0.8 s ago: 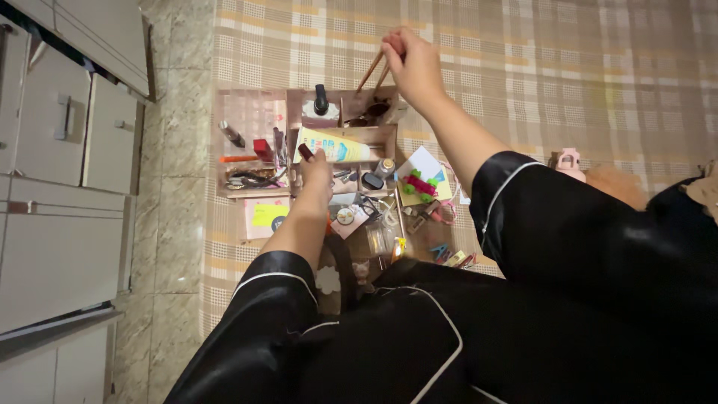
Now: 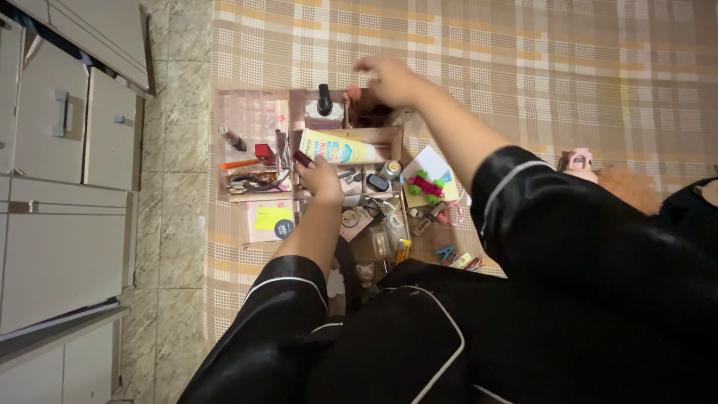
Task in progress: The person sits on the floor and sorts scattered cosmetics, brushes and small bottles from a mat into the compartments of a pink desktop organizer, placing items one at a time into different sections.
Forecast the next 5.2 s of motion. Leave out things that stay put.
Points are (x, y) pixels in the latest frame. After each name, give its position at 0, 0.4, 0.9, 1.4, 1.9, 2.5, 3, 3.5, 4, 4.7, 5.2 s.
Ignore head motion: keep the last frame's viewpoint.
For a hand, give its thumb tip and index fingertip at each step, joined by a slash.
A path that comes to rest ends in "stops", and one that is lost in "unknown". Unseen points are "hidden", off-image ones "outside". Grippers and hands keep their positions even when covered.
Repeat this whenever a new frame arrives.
pale yellow cream tube: (339, 149) (340, 146) (393, 146) (361, 148) stops
dark red lip gloss tube: (304, 159) (304, 158) (365, 143) (374, 177) (303, 142) (232, 83) (240, 95) (252, 111) (242, 103) (227, 114) (227, 114)
left hand: (317, 152)/(300, 152) (315, 147)/(299, 154) (378, 138)/(368, 130) (381, 192)/(368, 174) (321, 185)/(286, 153) (265, 142)/(212, 122) (261, 131)/(234, 113) (265, 133)/(235, 113) (264, 139)/(242, 121) (266, 141)/(241, 125) (279, 182)/(222, 169)
right hand: (367, 85)/(352, 65) (472, 121)/(473, 104) (503, 157)/(507, 144) (393, 179)/(396, 144) (303, 154)/(301, 130) (239, 83)/(238, 66) (249, 101)/(244, 82) (258, 117)/(255, 99) (246, 105)/(246, 89) (262, 116)/(235, 73) (399, 247)/(393, 235)

